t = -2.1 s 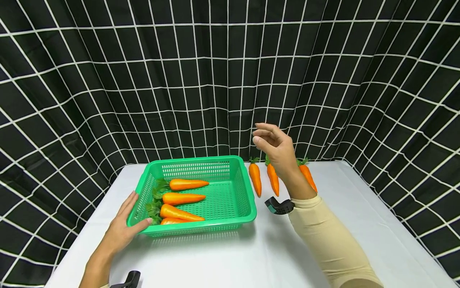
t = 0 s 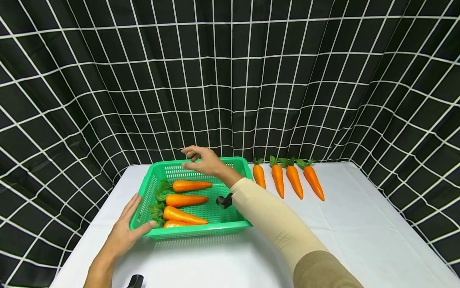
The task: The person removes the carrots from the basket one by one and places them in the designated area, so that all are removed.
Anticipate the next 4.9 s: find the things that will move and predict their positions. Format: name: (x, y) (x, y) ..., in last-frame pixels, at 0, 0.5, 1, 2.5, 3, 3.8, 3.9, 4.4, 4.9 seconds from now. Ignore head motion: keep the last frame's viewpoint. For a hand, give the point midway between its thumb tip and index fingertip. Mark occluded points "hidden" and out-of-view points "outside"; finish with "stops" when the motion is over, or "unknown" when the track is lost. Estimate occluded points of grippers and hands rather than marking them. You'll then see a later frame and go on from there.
orange carrot with green leaves: (189, 186) (189, 186) (183, 186) (189, 191) (183, 186) (174, 177) (172, 176) (175, 170) (191, 171)
right hand: (186, 159) (183, 173) (186, 186) (191, 188) (185, 182) (178, 172) (177, 171) (182, 164) (201, 165)

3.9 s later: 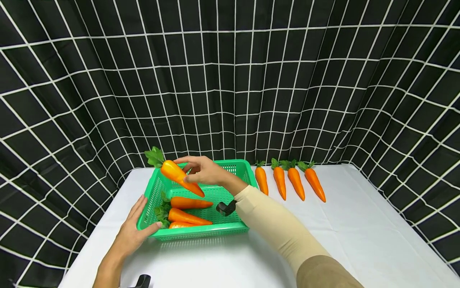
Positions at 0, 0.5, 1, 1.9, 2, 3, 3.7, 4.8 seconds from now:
orange carrot with green leaves: (179, 177) (183, 171) (199, 172) (233, 178) (236, 179) (268, 185) (276, 192) (272, 212)
right hand: (183, 172) (189, 166) (208, 166) (243, 172) (247, 174) (280, 180) (286, 187) (280, 206)

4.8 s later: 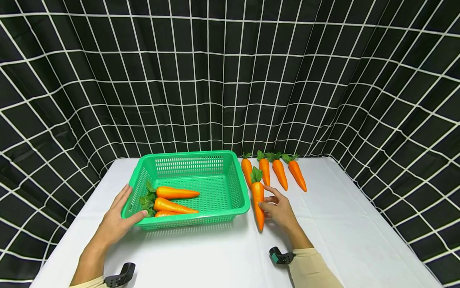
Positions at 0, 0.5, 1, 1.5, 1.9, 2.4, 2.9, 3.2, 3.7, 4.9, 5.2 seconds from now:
orange carrot with green leaves: (258, 202) (258, 208) (259, 212) stops
right hand: (265, 195) (264, 201) (264, 205) (265, 205) (266, 206) (265, 206) (266, 203) (272, 196) (288, 177) (257, 139) (237, 133)

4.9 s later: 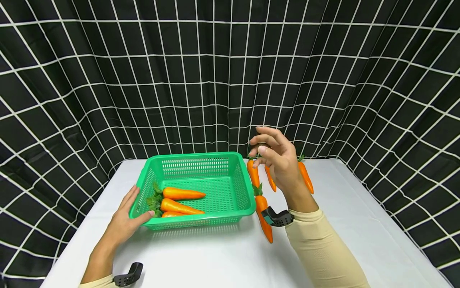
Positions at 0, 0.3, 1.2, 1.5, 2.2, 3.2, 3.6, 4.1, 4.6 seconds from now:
right hand: (263, 140) (243, 134) (196, 142) (186, 150) (173, 167) (177, 194) (181, 199) (181, 198) unknown

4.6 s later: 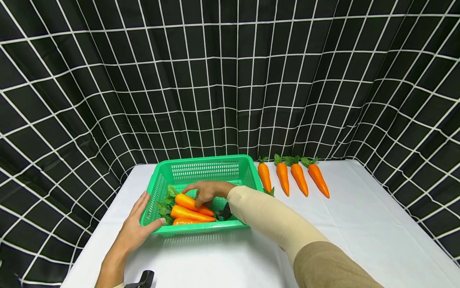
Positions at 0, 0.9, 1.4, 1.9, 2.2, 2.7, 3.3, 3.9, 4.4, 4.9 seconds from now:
orange carrot with green leaves: (188, 199) (184, 188) (186, 176) (196, 171) (204, 172) (222, 177) (247, 184) (274, 189) (293, 190) (303, 193)

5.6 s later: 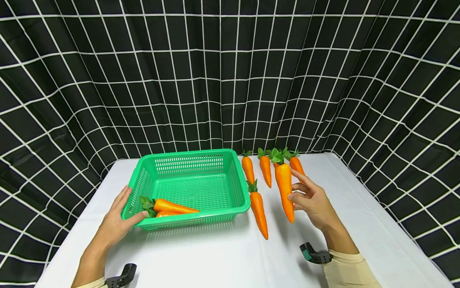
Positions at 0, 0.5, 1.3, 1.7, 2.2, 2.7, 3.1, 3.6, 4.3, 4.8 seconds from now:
orange carrot with green leaves: (285, 188) (284, 195) (280, 204) (280, 207) stops
right hand: (295, 183) (292, 191) (288, 199) (288, 203) (287, 206) (287, 204) (291, 198) (298, 191) (309, 183) (297, 173)

